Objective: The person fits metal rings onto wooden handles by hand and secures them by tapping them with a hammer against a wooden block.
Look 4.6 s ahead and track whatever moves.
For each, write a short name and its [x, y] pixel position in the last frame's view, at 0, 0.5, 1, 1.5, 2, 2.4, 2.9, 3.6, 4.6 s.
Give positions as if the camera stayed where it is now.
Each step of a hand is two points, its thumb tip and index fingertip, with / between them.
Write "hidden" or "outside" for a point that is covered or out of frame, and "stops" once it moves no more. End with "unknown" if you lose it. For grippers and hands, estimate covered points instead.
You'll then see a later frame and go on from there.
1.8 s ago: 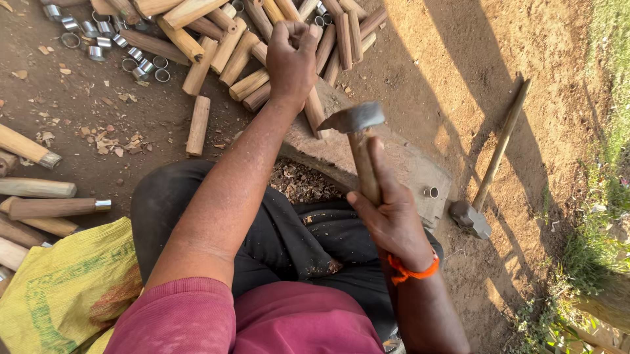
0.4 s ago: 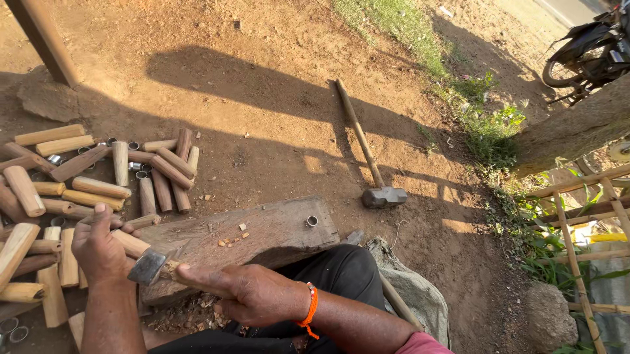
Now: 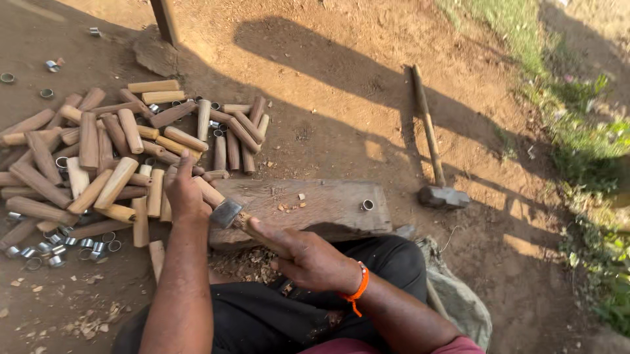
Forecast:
wooden handle: [208, 192] [220, 185] [228, 200] [227, 199] [227, 198] [225, 197] [222, 196] [210, 197] [227, 192]
adze with curved blade: [251, 226] [259, 219] [264, 225] [267, 225] [282, 228] [301, 227] [296, 223] [268, 212] [292, 203]
left hand: [190, 150]/[199, 158] [185, 139]/[193, 141] [192, 146]/[197, 157] [195, 143]/[198, 152] [183, 144]/[193, 153] [187, 145]/[195, 150] [169, 146]/[194, 147] [160, 156]/[192, 149] [255, 199]/[250, 198]
right hand: [283, 263]/[258, 214] [276, 257]/[259, 204] [292, 255]/[284, 197] [280, 258]/[265, 204] [278, 268]/[280, 196] [290, 263]/[293, 197] [290, 264]/[296, 192] [274, 245]/[264, 187] [303, 240]/[306, 198]

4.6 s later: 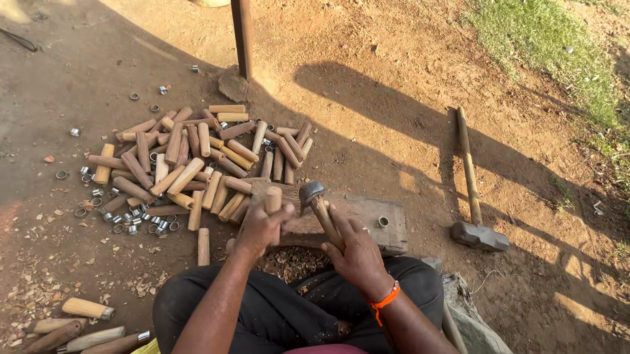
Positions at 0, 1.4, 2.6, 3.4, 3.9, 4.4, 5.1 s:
wooden handle: [273, 202] [278, 199] [283, 202] [286, 202] [277, 203] [280, 205] [282, 208]
adze with curved blade: [324, 216] [314, 217] [315, 226] [315, 228] [340, 223] [343, 228] [314, 230]
left hand: [293, 209]/[291, 211] [278, 173]/[279, 179] [281, 173]/[281, 178] [286, 173]/[282, 178] [279, 177]/[279, 184] [282, 179]/[282, 185] [286, 176]/[287, 185]
right hand: [329, 251]/[337, 213] [311, 255]/[304, 202] [324, 258]/[317, 211] [322, 263]/[318, 213] [328, 256]/[337, 198] [334, 262]/[328, 213] [321, 259]/[315, 211]

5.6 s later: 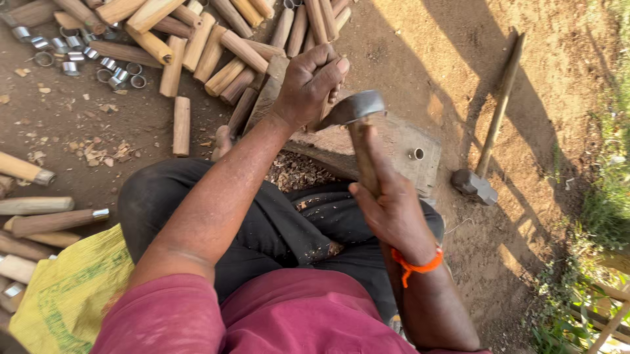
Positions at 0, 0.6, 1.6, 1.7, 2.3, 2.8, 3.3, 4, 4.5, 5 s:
adze with curved blade: [362, 151] [367, 153] [400, 178] [357, 157] [375, 153] [423, 171] [389, 165] [378, 147] [362, 148] [368, 150]
left hand: [342, 60]/[330, 75] [333, 53]/[327, 63] [339, 72]/[329, 82] [341, 72]/[332, 83] [333, 56]/[325, 69] [333, 66]/[324, 76] [341, 68]/[331, 78] [330, 48]/[330, 64] [327, 58]/[323, 68] [339, 57]/[329, 68]
right hand: [352, 186]/[368, 123] [364, 190]/[382, 135] [379, 202]/[416, 149] [354, 192]/[367, 132] [366, 187]/[388, 134] [395, 202]/[429, 147] [370, 199]/[394, 143] [370, 184]/[388, 130] [361, 186]/[376, 129] [361, 185]/[378, 125]

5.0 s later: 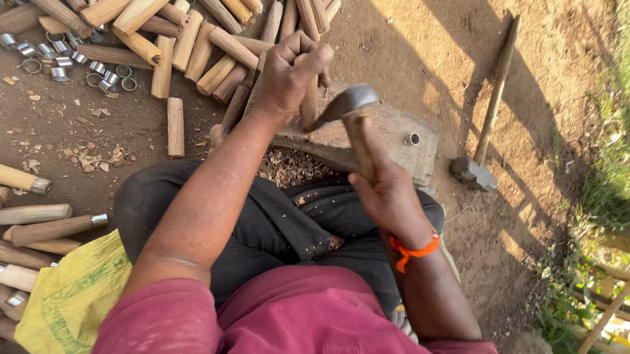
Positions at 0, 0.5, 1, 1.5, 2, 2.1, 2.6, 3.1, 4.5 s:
wooden handle: [309, 95] [312, 92] [311, 93] [313, 91] [311, 92] [312, 98] [314, 92] [252, 72] [391, 86]
adze with curved blade: [358, 143] [358, 141] [368, 142] [373, 141] [389, 143] [416, 163] [403, 158] [361, 155] [363, 204]
small hammer: hidden hidden hidden hidden hidden hidden hidden [440, 291] [390, 198]
left hand: [325, 49]/[316, 60] [319, 44]/[317, 59] [322, 42]/[317, 52] [332, 40]/[321, 49] [329, 47]/[321, 55] [332, 51]/[323, 59] [335, 54]/[324, 58] [259, 32]/[254, 37] [393, 110]/[392, 81]
right hand: [353, 178]/[367, 117] [352, 175]/[362, 113] [357, 174]/[373, 112] [359, 173]/[378, 107] [374, 177]/[404, 120] [394, 188]/[438, 126] [371, 188]/[392, 131] [342, 191]/[333, 148] [380, 220]/[393, 202]

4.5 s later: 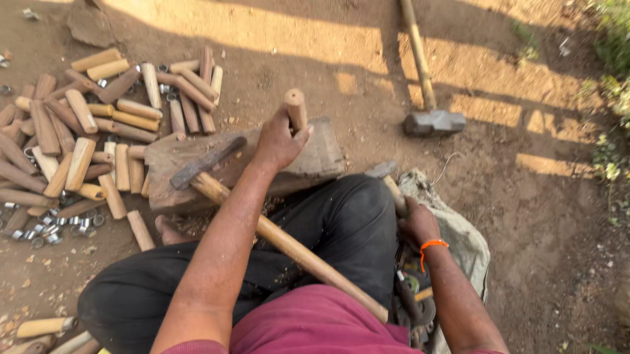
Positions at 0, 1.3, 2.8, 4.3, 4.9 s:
wooden handle: [296, 113] [310, 122] [309, 113] [268, 133] [274, 203]
small hammer: [396, 195] [340, 107] [501, 121] [372, 197] [370, 193]
metal ring: hidden hidden hidden [300, 147] [285, 211]
left hand: [310, 129]/[296, 108] [313, 142]/[300, 123] [321, 126]/[308, 107] [259, 127]/[257, 120] [248, 196]/[278, 195]
right hand: [402, 220]/[407, 196] [362, 150]/[344, 83] [416, 163]/[445, 67] [372, 221]/[376, 167] [278, 217]/[279, 190]

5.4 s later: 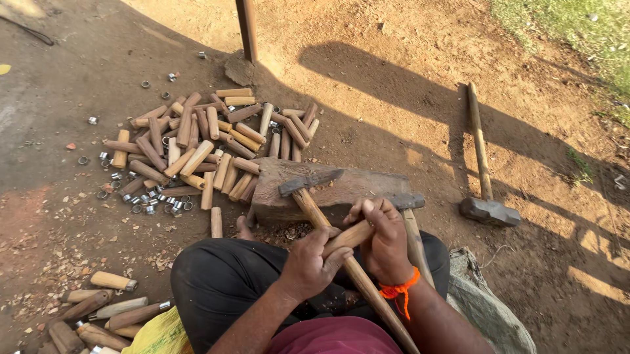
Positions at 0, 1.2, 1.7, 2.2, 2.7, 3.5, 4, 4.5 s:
wooden handle: [349, 237] [251, 147] [262, 165] [264, 169] [273, 179] [279, 180] [280, 181] [274, 178]
adze with curved blade: [320, 221] [336, 215] [335, 201] [337, 210] [337, 210] [307, 185] [310, 186] [301, 194]
small hammer: [414, 241] [414, 241] [414, 241] [417, 226] [364, 198] stops
metal ring: hidden [278, 165] [277, 187] [278, 190] [288, 193] stops
left hand: [344, 251]/[348, 246] [240, 131]/[238, 130] [242, 134]/[258, 139] [248, 137]/[256, 141] [259, 150]/[256, 155] [265, 151]/[264, 154] [266, 152]/[264, 156] [258, 146]/[256, 149]
right hand: [364, 209]/[367, 219] [353, 258]/[346, 212] [347, 235]/[353, 194] [417, 243]/[435, 207] [366, 213]/[370, 176] [313, 221]/[305, 171] [307, 216]/[304, 163] [310, 226]/[300, 179]

